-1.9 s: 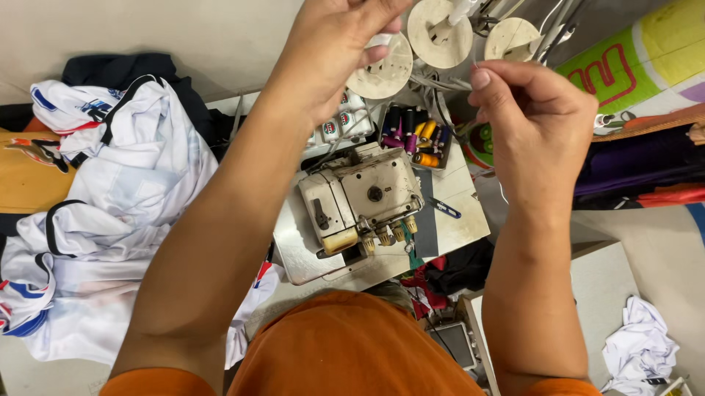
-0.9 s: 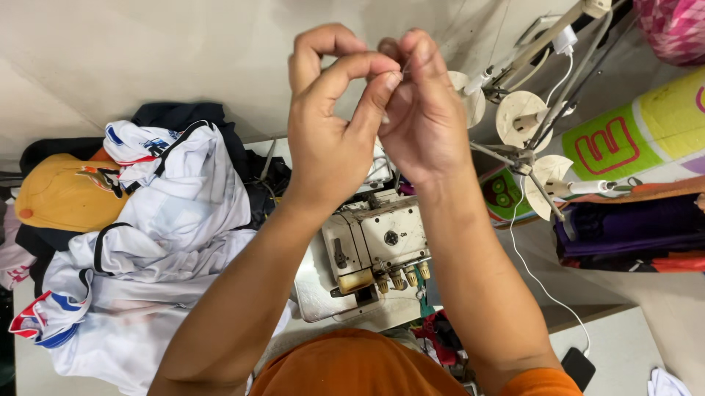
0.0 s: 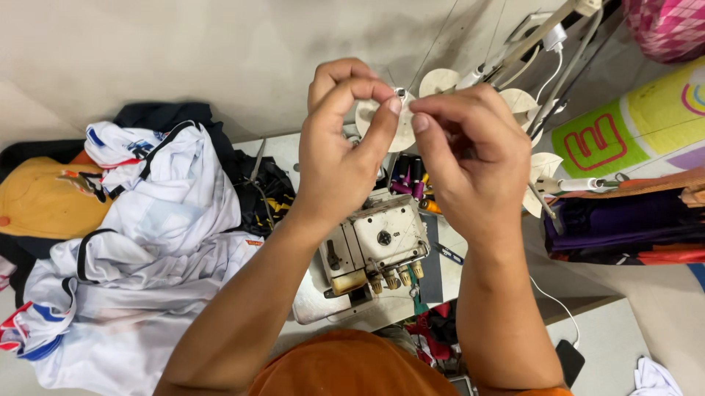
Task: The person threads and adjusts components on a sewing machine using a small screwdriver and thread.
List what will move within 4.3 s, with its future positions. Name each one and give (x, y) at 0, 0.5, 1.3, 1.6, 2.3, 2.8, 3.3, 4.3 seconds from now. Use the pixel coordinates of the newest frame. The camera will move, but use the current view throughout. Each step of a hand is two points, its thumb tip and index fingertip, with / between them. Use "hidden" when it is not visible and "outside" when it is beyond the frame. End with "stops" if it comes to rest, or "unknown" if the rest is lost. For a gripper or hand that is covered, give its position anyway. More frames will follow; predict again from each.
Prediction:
white thread: (405, 103) (425, 132) (435, 167) hidden hidden hidden hidden hidden
left hand: (393, 101)/(392, 104) (414, 123)/(420, 121) (428, 117)/(425, 122) (326, 104)/(312, 46) outside outside (459, 2)/(463, 13) (437, 75)/(440, 88)
right hand: (420, 114)/(414, 107) (433, 141)/(437, 139) (444, 198)/(447, 199) (448, 185)/(441, 173) (404, 174)/(393, 173) (455, 107)/(470, 99) (473, 80)/(472, 80) (427, 123)/(425, 116)

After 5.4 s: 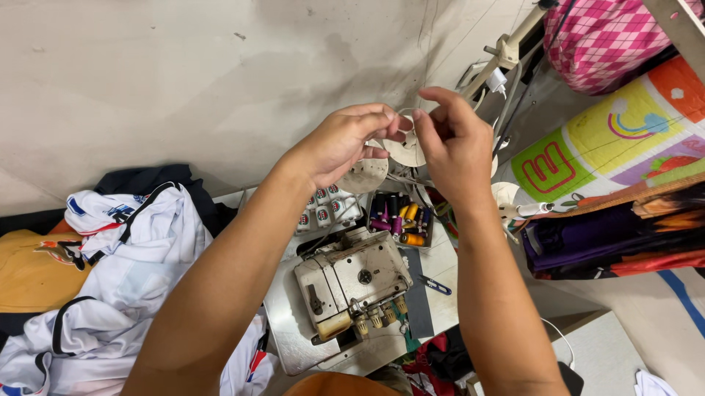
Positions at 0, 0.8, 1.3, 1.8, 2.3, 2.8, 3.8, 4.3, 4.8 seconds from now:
white thread: (410, 117) (410, 130) (428, 129) (423, 115) (422, 104) (430, 95) (392, 57) (392, 66) (389, 76)
left hand: (390, 116)/(397, 131) (410, 115)/(415, 120) (414, 105)/(424, 118) (397, 121)/(400, 109) (404, 104)/(406, 100) (411, 116)/(438, 67) (388, 69)/(390, 64) (387, 68)/(389, 66) (384, 74)/(384, 74)
right hand: (421, 113)/(421, 95) (412, 143)/(408, 140) (442, 134)/(440, 134) (453, 119)/(454, 120) (441, 106)/(450, 119) (437, 104)/(441, 105) (398, 54)/(390, 48) (396, 63)/(394, 60) (402, 101)/(394, 98)

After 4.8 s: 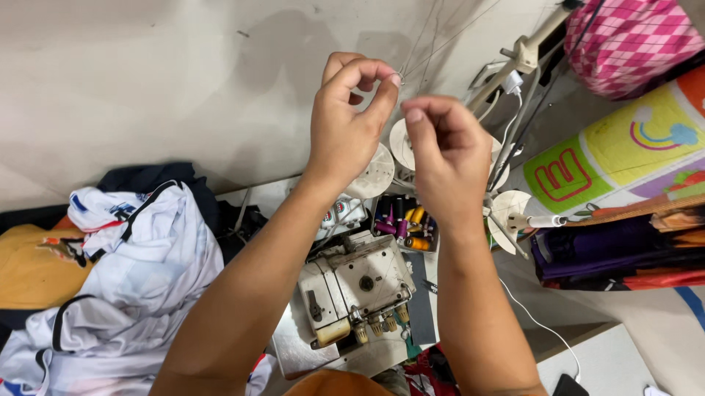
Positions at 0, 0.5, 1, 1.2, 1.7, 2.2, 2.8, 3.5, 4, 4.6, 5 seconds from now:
white thread: (401, 84) (418, 80) (437, 125) (441, 137) (449, 150) (454, 159) (424, 151) hidden hidden hidden hidden
left hand: (395, 81)/(395, 81) (411, 87)/(417, 82) (423, 115)/(437, 106) (429, 131)/(451, 110) (434, 141)/(454, 123) (453, 151)/(456, 149) (416, 124)/(410, 130) (388, 132)/(400, 133) (395, 127)/(394, 133) (395, 130)/(398, 134) (400, 138)/(417, 107)
right hand: (414, 111)/(405, 107) (423, 87)/(422, 85) (438, 143)/(440, 144) (433, 162)/(435, 163) (435, 182)/(439, 181) (440, 182)/(444, 182) (432, 182)/(428, 170) (465, 302)/(456, 297) (479, 245)/(479, 207) (452, 151)/(436, 134) (457, 287)/(477, 223)

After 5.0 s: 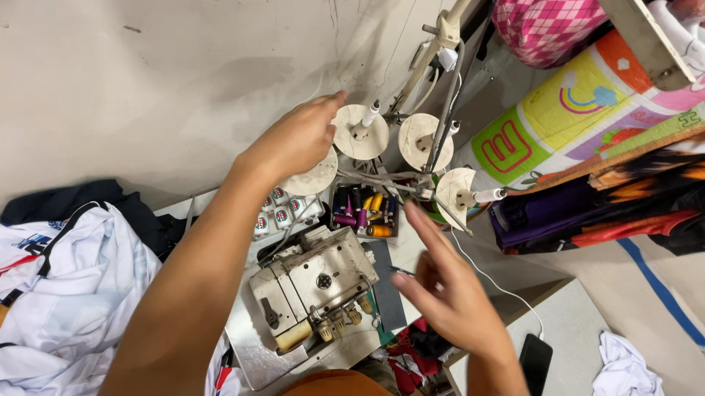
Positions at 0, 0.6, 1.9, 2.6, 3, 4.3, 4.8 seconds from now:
white thread: hidden hidden hidden (468, 131) (457, 128) (596, 162) (601, 175)
left hand: (328, 127)/(343, 92) (287, 222)/(302, 213) (562, 203)/(580, 193) (534, 208)/(552, 202) (535, 210)/(551, 203) (607, 169)/(597, 161) (614, 170)/(606, 163)
right hand: (395, 277)/(409, 208) (574, 92)/(589, 48) (500, 149)/(494, 139) (472, 133)/(471, 131) (458, 131)/(458, 128) (608, 177)/(603, 174) (595, 183)/(589, 180)

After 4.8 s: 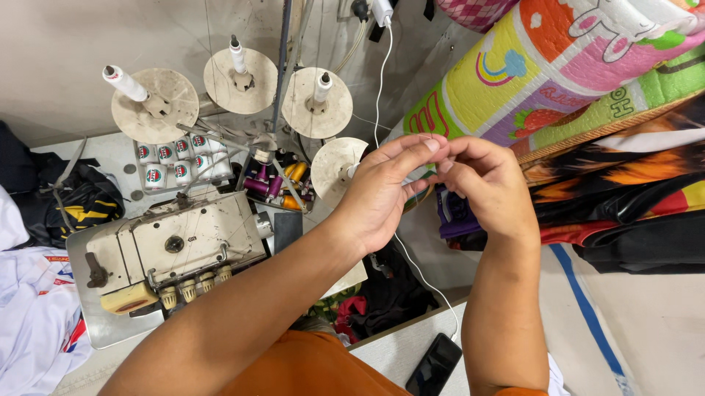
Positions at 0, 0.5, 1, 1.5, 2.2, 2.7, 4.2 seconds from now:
white thread: (439, 152) (430, 153) (426, 138) (418, 145) (412, 105) (445, 140) (339, 112)
left hand: (438, 143)/(443, 136) (434, 141)/(438, 131) (433, 126)/(436, 118) (415, 107)/(417, 99) (400, 88)/(389, 83) (438, 154)/(456, 126) (321, 123)/(324, 126)
right hand: (439, 163)/(435, 158) (424, 167)/(434, 157) (420, 159)/(428, 149) (418, 173)/(418, 173) (436, 127)/(427, 119) (458, 139)/(463, 136) (346, 104)/(330, 98)

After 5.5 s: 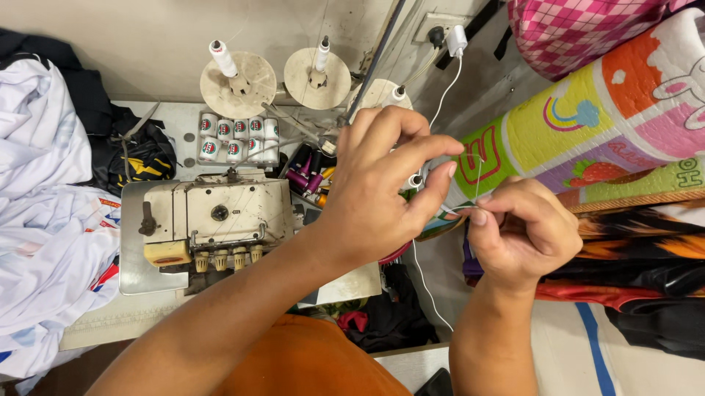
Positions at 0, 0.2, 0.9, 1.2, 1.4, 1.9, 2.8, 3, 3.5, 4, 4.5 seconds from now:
white thread: (479, 176) (491, 174) (505, 81) hidden hidden hidden hidden hidden hidden hidden hidden
white thread: hidden hidden hidden hidden hidden hidden (409, 190) (409, 222) (392, 270) (384, 254) (382, 290)
left hand: (450, 166)/(458, 150) (473, 175)/(475, 138) (362, 239)/(371, 232) (327, 235)/(337, 226) (311, 215)/(327, 206) (318, 237)/(339, 223) (326, 250)/(338, 248) (363, 252)/(371, 253) (393, 235)/(410, 240) (388, 233)/(398, 225) (363, 297)/(375, 278)
right hand: (479, 207)/(484, 203) (492, 215)/(498, 210) (515, 101)/(525, 88) (510, 59)/(494, 29) (496, 49)/(478, 47) (457, 274)/(455, 276) (413, 191)/(415, 189) (416, 226)/(413, 227) (376, 296)/(374, 292) (384, 271)/(368, 261) (388, 303)/(388, 295)

